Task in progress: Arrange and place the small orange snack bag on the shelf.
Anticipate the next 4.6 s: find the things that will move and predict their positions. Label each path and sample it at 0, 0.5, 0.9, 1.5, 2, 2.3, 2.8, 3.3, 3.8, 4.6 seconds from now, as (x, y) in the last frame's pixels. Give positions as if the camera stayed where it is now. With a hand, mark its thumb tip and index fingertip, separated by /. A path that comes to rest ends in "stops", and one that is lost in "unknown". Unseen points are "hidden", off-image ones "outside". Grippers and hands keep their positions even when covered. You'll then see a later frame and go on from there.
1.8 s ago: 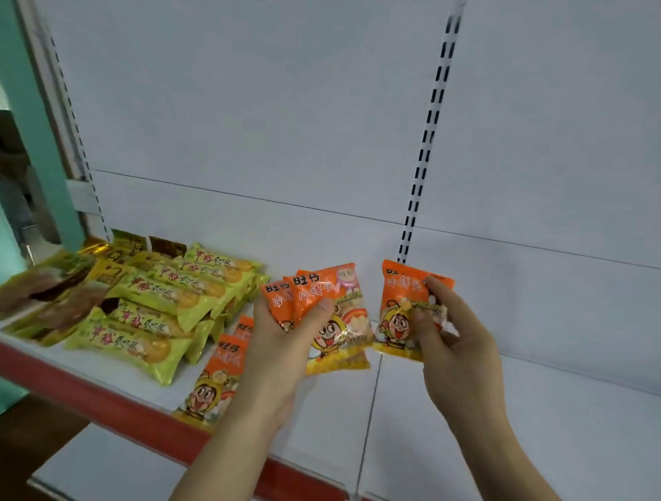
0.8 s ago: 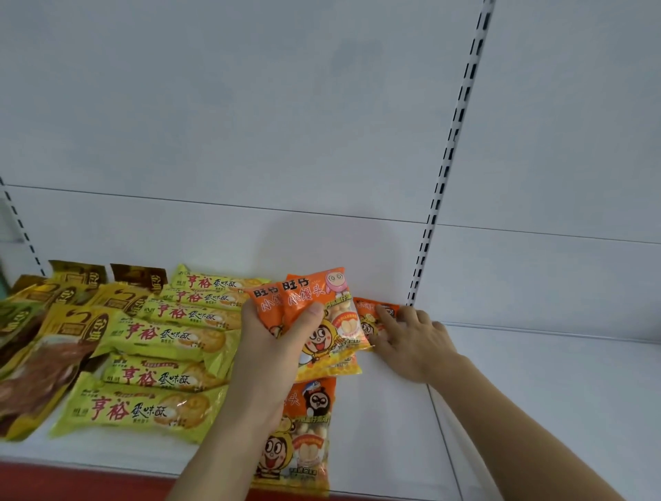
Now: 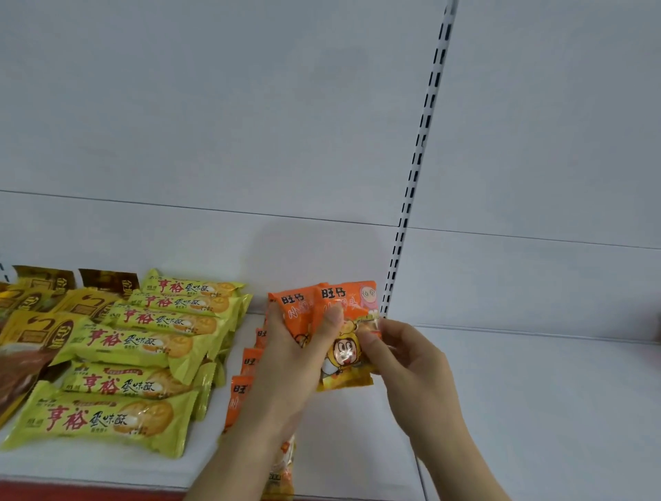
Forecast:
small orange snack bag: (348, 329) (383, 319) (349, 339) (352, 338) (348, 336) stops
small orange snack bag: hidden (287, 318) (287, 329) (305, 334) (340, 345) (402, 329) (347, 355) (348, 344) (348, 333) (348, 333)
small orange snack bag: hidden hidden hidden hidden hidden (278, 325) (283, 335) (335, 348) (358, 371) (349, 357)
small orange snack bag: hidden hidden hidden hidden hidden hidden hidden (288, 339) (287, 338) (356, 344)
left hand: (342, 308)/(317, 289) (282, 302)/(260, 286) (280, 311)/(258, 295) (301, 314)/(279, 296) (323, 309)/(313, 295) (269, 305)/(263, 296) (276, 313)/(268, 306) (334, 325)/(309, 307) (273, 322)/(275, 304) (335, 348)/(330, 329)
right hand: (364, 330)/(362, 325) (396, 315)/(390, 279) (346, 346)/(356, 316) (343, 352)/(355, 316) (349, 342)/(364, 307) (411, 331)/(412, 298) (347, 362)/(354, 330) (341, 341)/(341, 334) (367, 368)/(363, 336) (391, 342)/(410, 317)

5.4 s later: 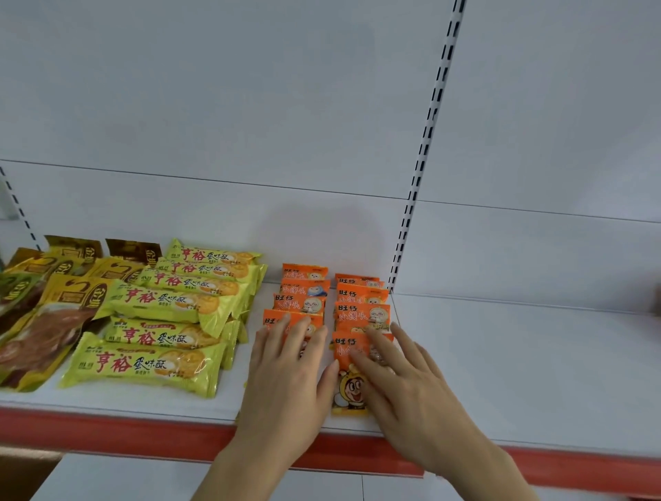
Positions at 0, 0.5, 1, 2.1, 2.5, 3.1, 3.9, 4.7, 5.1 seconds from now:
small orange snack bag: hidden hidden outside outside outside outside outside (660, 336) outside
left hand: (331, 358)/(319, 333) (350, 348)/(336, 318) (605, 406)/(547, 352) outside outside outside outside outside outside
right hand: (365, 378)/(352, 351) (386, 374)/(389, 321) outside outside outside outside outside outside outside

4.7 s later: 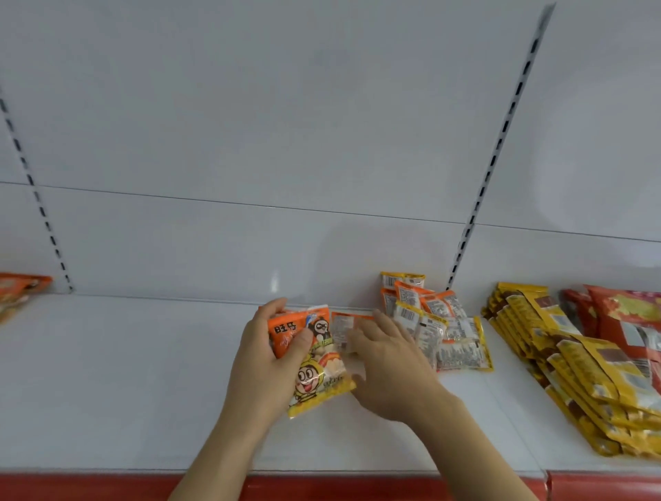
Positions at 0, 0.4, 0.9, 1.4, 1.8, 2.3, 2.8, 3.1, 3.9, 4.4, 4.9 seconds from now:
small orange snack bag: (419, 331) (419, 331) (417, 333) (422, 328) (349, 337) (231, 361) outside outside outside outside outside
small orange snack bag: (351, 331) (344, 299) (353, 331) (344, 332) (302, 337) (226, 344) (57, 386) (29, 368) outside outside outside
small orange snack bag: (310, 358) (290, 353) (341, 374) (335, 376) (328, 385) (195, 421) outside outside outside outside outside
left hand: (306, 324)/(287, 295) (288, 318)/(265, 291) (350, 322)/(333, 297) (341, 322)/(321, 296) (337, 321)/(329, 298) (233, 342)/(231, 318) outside outside outside outside outside
right hand: (351, 367)/(346, 333) (367, 320)/(355, 304) (410, 349)/(401, 318) (426, 365)/(416, 336) (348, 393)/(348, 325) (207, 415)/(238, 340) (69, 352)/(62, 345) outside outside outside (31, 281)/(52, 246)

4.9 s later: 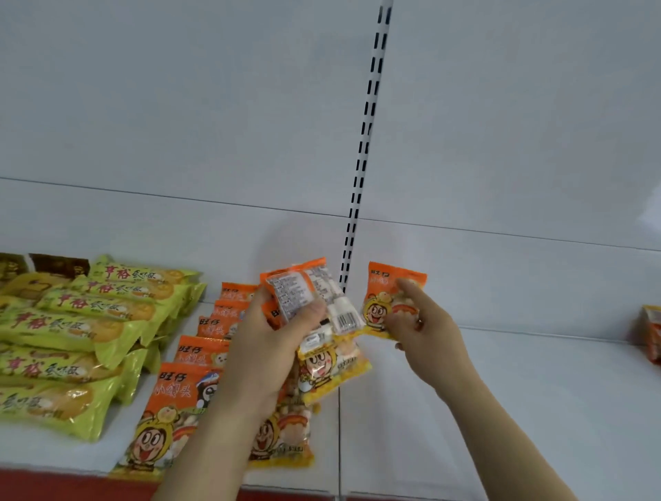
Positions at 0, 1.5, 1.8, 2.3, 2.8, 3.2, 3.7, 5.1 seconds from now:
small orange snack bag: (393, 302) (360, 310) stops
small orange snack bag: (313, 306) (415, 294) (361, 318) (403, 311) (365, 327) hidden hidden hidden
small orange snack bag: (328, 364) (348, 342) (333, 341) (323, 322) (323, 327) (357, 334) (368, 340) hidden
small orange snack bag: hidden hidden hidden hidden hidden (315, 322) (313, 325) (346, 348)
left hand: (324, 307)/(310, 285) (345, 323)/(331, 285) (340, 311)/(323, 271) (316, 305)/(297, 268) (311, 310)/(295, 274) (341, 302)/(320, 268) (298, 311)/(283, 270) (336, 309)/(328, 278)
right hand: (394, 312)/(396, 278) (413, 303)/(424, 307) (354, 335)/(352, 325) (399, 310)/(410, 279) (348, 351)/(369, 312) (362, 323)/(384, 281) (366, 339)/(377, 307) (364, 350)/(369, 313)

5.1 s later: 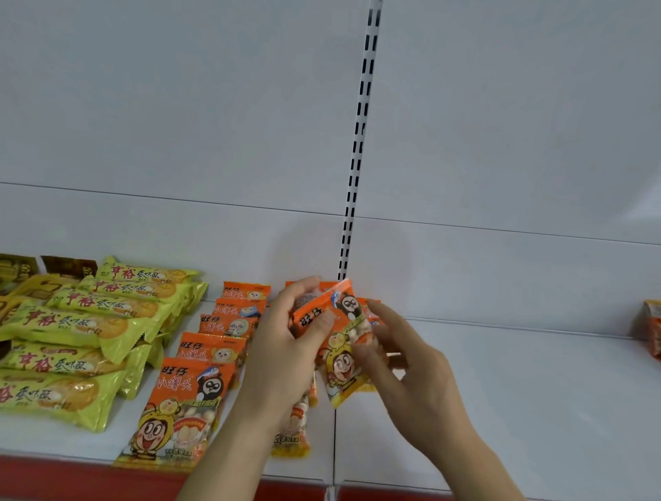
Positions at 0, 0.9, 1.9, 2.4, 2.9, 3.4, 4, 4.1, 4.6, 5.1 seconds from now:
small orange snack bag: (339, 341) (365, 376) (362, 364) (361, 358) (361, 358) (361, 358) hidden hidden hidden hidden
small orange snack bag: hidden (309, 336) (342, 365) (365, 399) (361, 404) (383, 424) hidden hidden hidden hidden
left hand: (330, 304)/(322, 274) (301, 309)/(306, 283) (322, 316)/(335, 298) (349, 370)/(343, 341) (357, 402)/(346, 366) (570, 447)/(518, 388) outside outside outside outside
right hand: (356, 343)/(361, 307) (363, 390)/(369, 352) (364, 362)/(371, 323) (373, 407)/(373, 367) (370, 421)/(384, 374) outside/(629, 426) outside outside outside outside

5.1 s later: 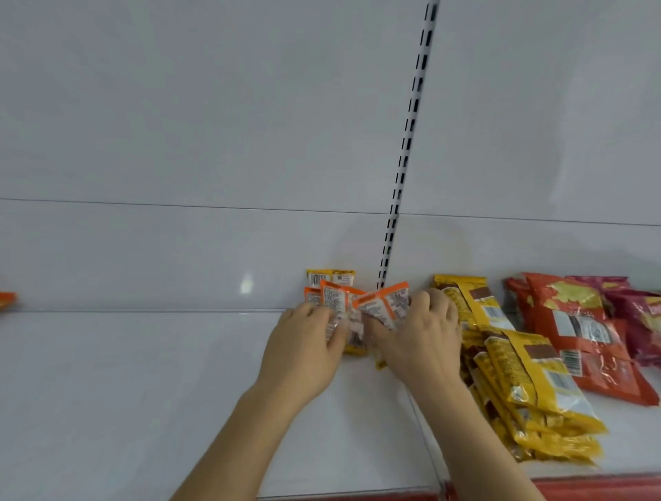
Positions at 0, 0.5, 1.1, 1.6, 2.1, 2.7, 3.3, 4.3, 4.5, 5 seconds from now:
small orange snack bag: (340, 313) (305, 310) (281, 301) hidden hidden hidden hidden hidden hidden hidden
small orange snack bag: (384, 313) (389, 328) (309, 308) (285, 313) hidden hidden hidden hidden hidden hidden
small orange snack bag: hidden (329, 310) (329, 310) (318, 292) (257, 304) (250, 293) hidden hidden hidden hidden
small orange snack bag: hidden hidden hidden hidden (326, 311) (300, 288) (251, 306) (124, 347) (39, 378) outside
small orange snack bag: (330, 279) (330, 279) (330, 279) (330, 279) (330, 279) (330, 279) (332, 301) (195, 371) (148, 400) outside
left hand: (345, 317)/(336, 317) (292, 280)/(294, 285) (310, 290)/(294, 288) (274, 287)/(259, 275) (272, 285)/(245, 265) (264, 257)/(262, 257) (252, 284)/(213, 254) (165, 342)/(134, 302) (41, 368)/(67, 328) outside
right hand: (366, 313)/(412, 298) (383, 330)/(406, 309) (328, 312)/(317, 304) (326, 305)/(348, 288) (315, 318)/(334, 300) (287, 306)/(297, 292) (310, 308)/(350, 282) (186, 361)/(190, 325) (120, 393)/(123, 363) outside

